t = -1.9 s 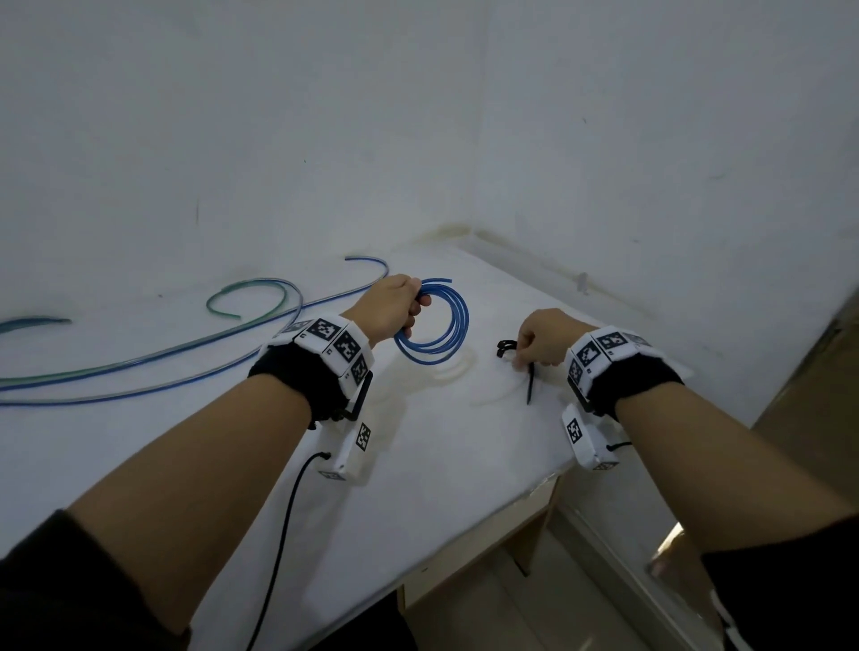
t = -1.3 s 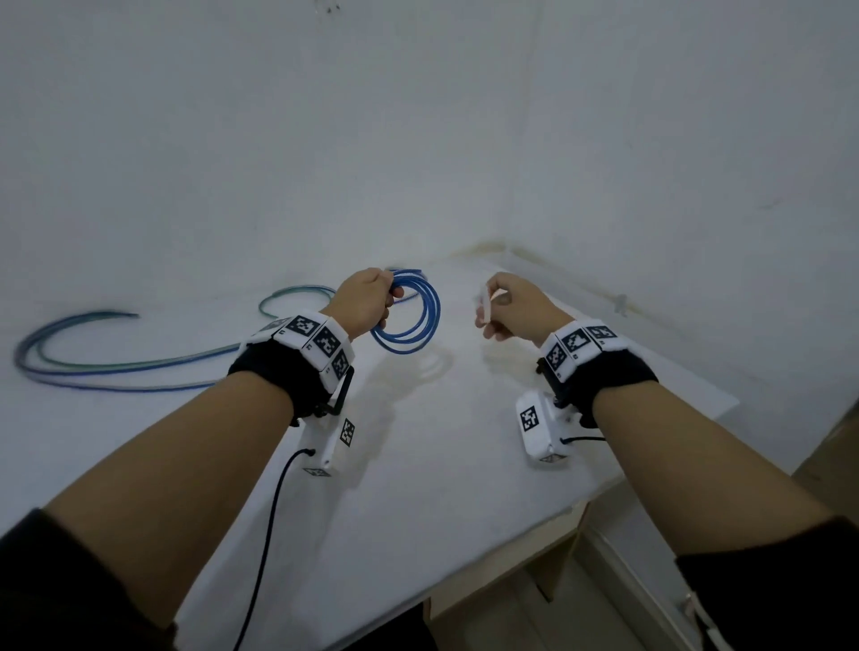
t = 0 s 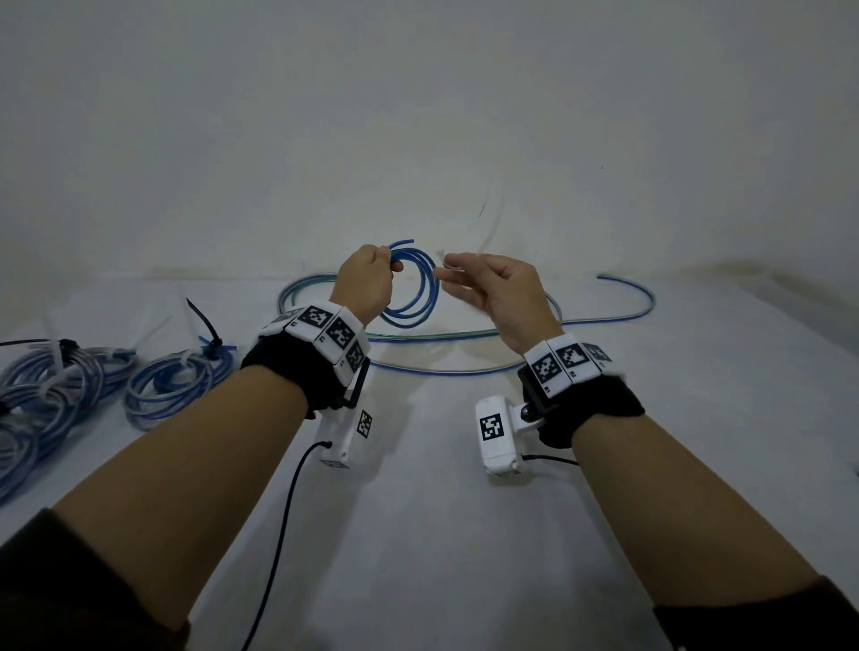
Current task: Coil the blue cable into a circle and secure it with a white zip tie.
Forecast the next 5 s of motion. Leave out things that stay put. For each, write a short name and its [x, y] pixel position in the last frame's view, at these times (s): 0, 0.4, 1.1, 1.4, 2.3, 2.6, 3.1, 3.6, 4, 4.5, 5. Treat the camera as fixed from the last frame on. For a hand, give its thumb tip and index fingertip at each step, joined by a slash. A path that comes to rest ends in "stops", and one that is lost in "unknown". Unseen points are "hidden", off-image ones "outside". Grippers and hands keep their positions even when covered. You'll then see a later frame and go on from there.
blue cable: [409, 286] [427, 289] [439, 297] [444, 306] [421, 311] [409, 314] [410, 314] [422, 319] [416, 328] [422, 352] [419, 368]
white zip tie: [467, 250] [477, 258] [481, 266] [482, 269] [444, 302] [433, 307] [435, 308] [444, 311] [438, 307] [445, 293] [446, 296]
left hand: [379, 244]/[399, 266] [401, 246]/[419, 268] [413, 243]/[432, 274] [430, 254]/[434, 279] [418, 256]/[415, 264] [408, 259]/[406, 265] [414, 261]/[414, 265] [428, 277]/[429, 278] [425, 277]/[433, 278] [432, 279]/[439, 288] [433, 290]/[431, 303]
right hand: [461, 258]/[448, 262] [469, 257]/[470, 260] [464, 273]/[456, 279] [464, 275]/[456, 279] [455, 265]/[459, 274] [441, 281]/[435, 279] [442, 279]/[436, 279] [447, 272]/[436, 265] [447, 272]/[454, 275] [454, 257]/[452, 273] [442, 268]/[446, 278]

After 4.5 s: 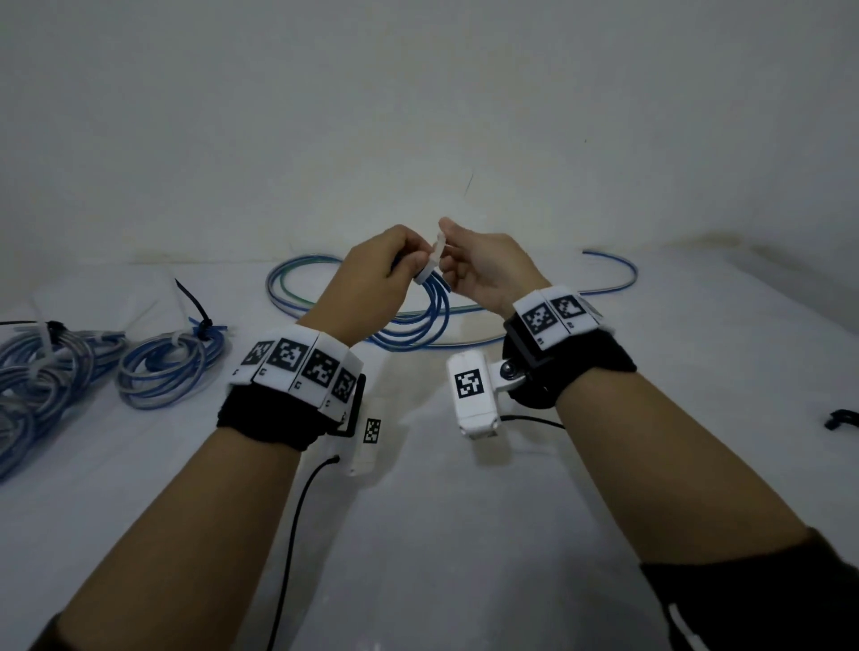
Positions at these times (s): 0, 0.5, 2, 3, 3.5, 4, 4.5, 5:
blue cable: [411, 311] [409, 320] [300, 281] [77, 377] [108, 382] stops
white zip tie: [432, 259] [433, 258] [319, 235] [120, 306] [123, 319] stops
blue cable: [450, 346] [450, 346] [450, 346] [450, 346] [450, 346] [450, 346] [416, 257] [418, 221]
left hand: [419, 249]/[426, 257] [420, 258]/[419, 271] [308, 215]/[320, 227] [108, 326]/[95, 347] [112, 229]/[132, 226] [319, 282]/[323, 278] [349, 271]/[356, 273] [361, 265]/[369, 264]
right hand: [440, 227]/[439, 244] [429, 239]/[433, 247] [329, 228]/[319, 242] [147, 347]/[148, 352] [238, 324]/[262, 329] [415, 339]/[410, 340] [478, 260]/[473, 258] [481, 217]/[470, 223]

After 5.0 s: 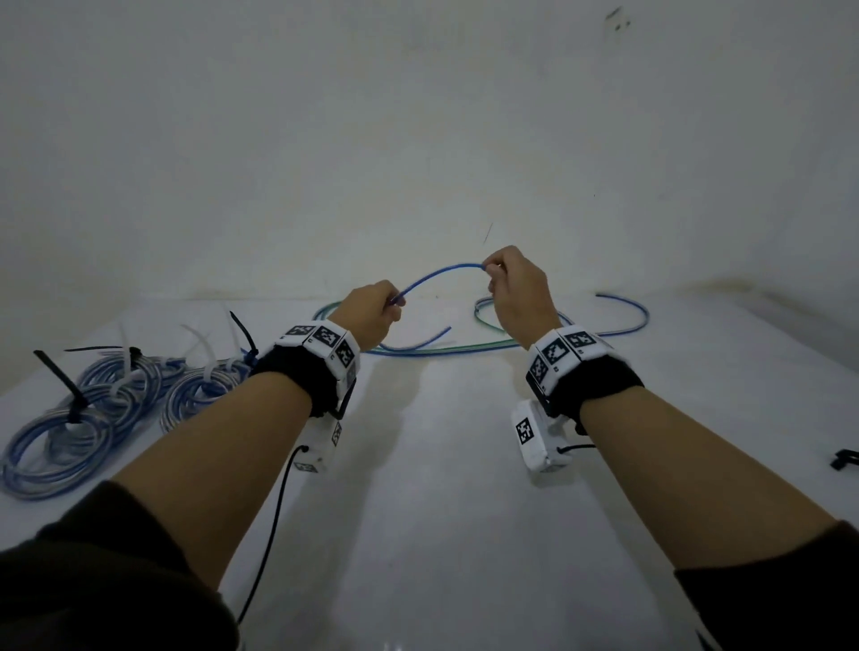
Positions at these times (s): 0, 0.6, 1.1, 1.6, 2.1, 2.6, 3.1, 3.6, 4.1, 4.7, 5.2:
blue cable: [443, 270] [440, 242] [424, 226] [401, 325] [402, 306] [428, 282] [411, 264] [411, 210] [378, 269] [422, 289] [401, 294]
left hand: [392, 305]/[399, 304] [407, 318]/[409, 330] [382, 268]/[406, 264] [378, 260]/[399, 256] [410, 282]/[420, 323] [408, 277]/[430, 308] [371, 245]/[377, 269] [356, 239]/[363, 246] [382, 232]/[396, 247] [408, 278]/[416, 310] [408, 269]/[398, 304]
right hand: [498, 266]/[488, 270] [497, 245]/[490, 247] [494, 267]/[492, 273] [434, 324]/[428, 323] [417, 297]/[434, 295] [468, 289]/[453, 293] [478, 296]/[470, 293] [514, 283]/[507, 286] [442, 290]/[437, 308] [448, 284]/[447, 280] [437, 276]/[443, 297]

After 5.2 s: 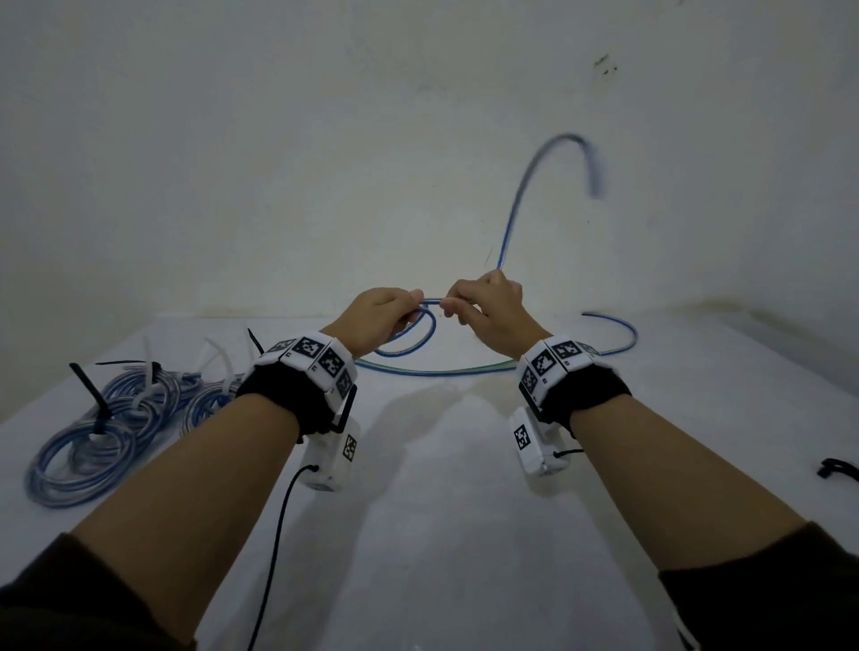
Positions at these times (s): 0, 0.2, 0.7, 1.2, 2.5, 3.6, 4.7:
blue cable: [427, 309] [421, 306] [414, 274] [410, 257] [426, 328] [406, 284] [482, 351]
left hand: [418, 289]/[409, 321] [409, 278]/[406, 307] [383, 255]/[391, 274] [383, 246]/[396, 254] [427, 297]/[433, 328] [374, 253]/[394, 265] [479, 283]/[479, 319]
right hand: [445, 295]/[450, 314] [457, 287]/[457, 311] [498, 304]/[492, 301] [505, 281]/[501, 286] [438, 309]/[438, 313] [469, 342]/[447, 330] [488, 302]/[482, 293]

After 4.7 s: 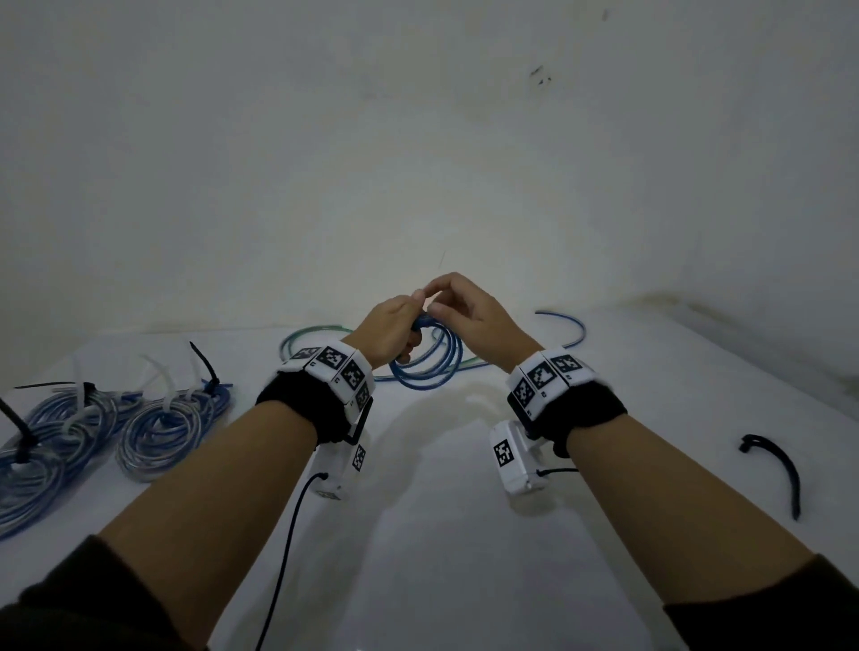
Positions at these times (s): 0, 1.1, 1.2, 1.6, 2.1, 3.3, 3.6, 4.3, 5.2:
white zip tie: [166, 380] hidden hidden hidden [818, 415] [403, 307] [394, 306] [393, 321] [393, 305]
blue cable: [427, 353] [691, 381] [703, 391] [706, 413] [682, 387] [375, 351] [365, 342] [380, 336] [379, 337]
white zip tie: hidden hidden hidden hidden [790, 414] [399, 307] [391, 305] [390, 321] [390, 305]
left hand: [421, 286]/[422, 321] [670, 334]/[683, 361] [684, 342]/[696, 367] [694, 362]/[699, 389] [664, 338]/[672, 363] [360, 310]/[363, 331] [355, 297]/[356, 316] [372, 289]/[373, 302] [377, 296]/[377, 308]
right hand: [430, 305]/[424, 296] [698, 335]/[703, 351] [718, 342]/[708, 361] [849, 468]/[807, 460] [799, 409]/[795, 415] [386, 314]/[384, 312] [386, 284]/[382, 300] [398, 304]/[398, 311] [391, 294]/[394, 292]

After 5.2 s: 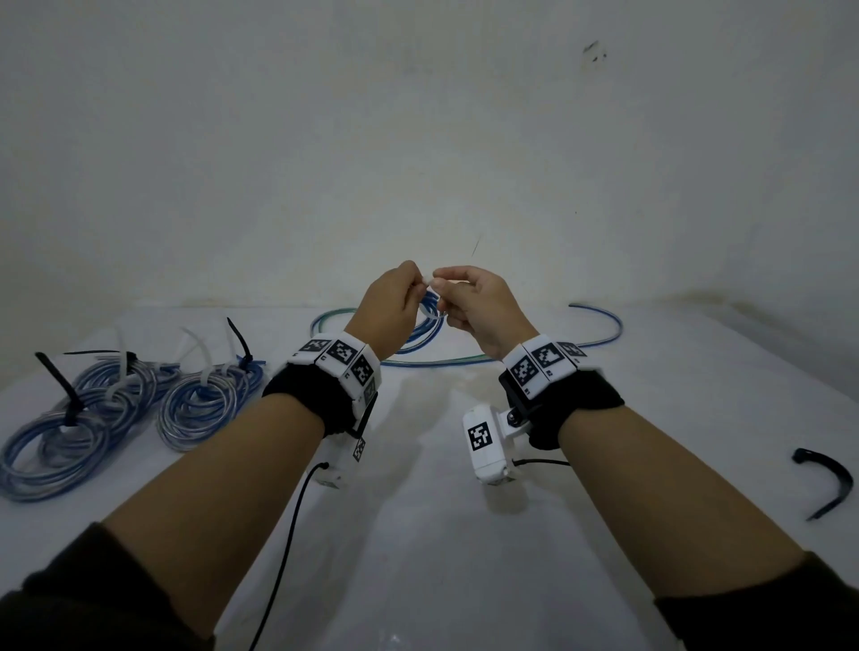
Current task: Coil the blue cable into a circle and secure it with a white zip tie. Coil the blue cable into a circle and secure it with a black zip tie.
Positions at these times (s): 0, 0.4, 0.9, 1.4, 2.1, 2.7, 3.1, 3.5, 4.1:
white zip tie: [431, 290] [443, 302] [461, 287] [455, 302] [449, 300] [367, 295] [248, 320] [201, 360] hidden
blue cable: [417, 322] [427, 326] [443, 342] [438, 349] [434, 345] [358, 333] [216, 392] [150, 443] [180, 439]
blue cable: [454, 364] [454, 364] [454, 364] [454, 364] [454, 364] [454, 364] [454, 364] [454, 364] [403, 364]
white zip tie: [431, 290] [443, 302] [461, 287] [455, 302] [449, 300] [367, 295] [248, 320] [201, 360] hidden
left hand: [418, 281]/[417, 292] [430, 283]/[431, 294] [445, 285]/[440, 309] [446, 299]/[446, 315] [435, 296]/[438, 307] [340, 293]/[359, 291] [211, 346]/[206, 342] [117, 373]/[121, 380] [307, 280]/[309, 285]
right hand: [433, 279]/[435, 276] [442, 272]/[434, 277] [480, 258]/[478, 271] [456, 286]/[463, 290] [449, 273]/[452, 280] [365, 309]/[367, 307] [234, 358]/[236, 358] [179, 418]/[184, 414] [374, 360]/[383, 359]

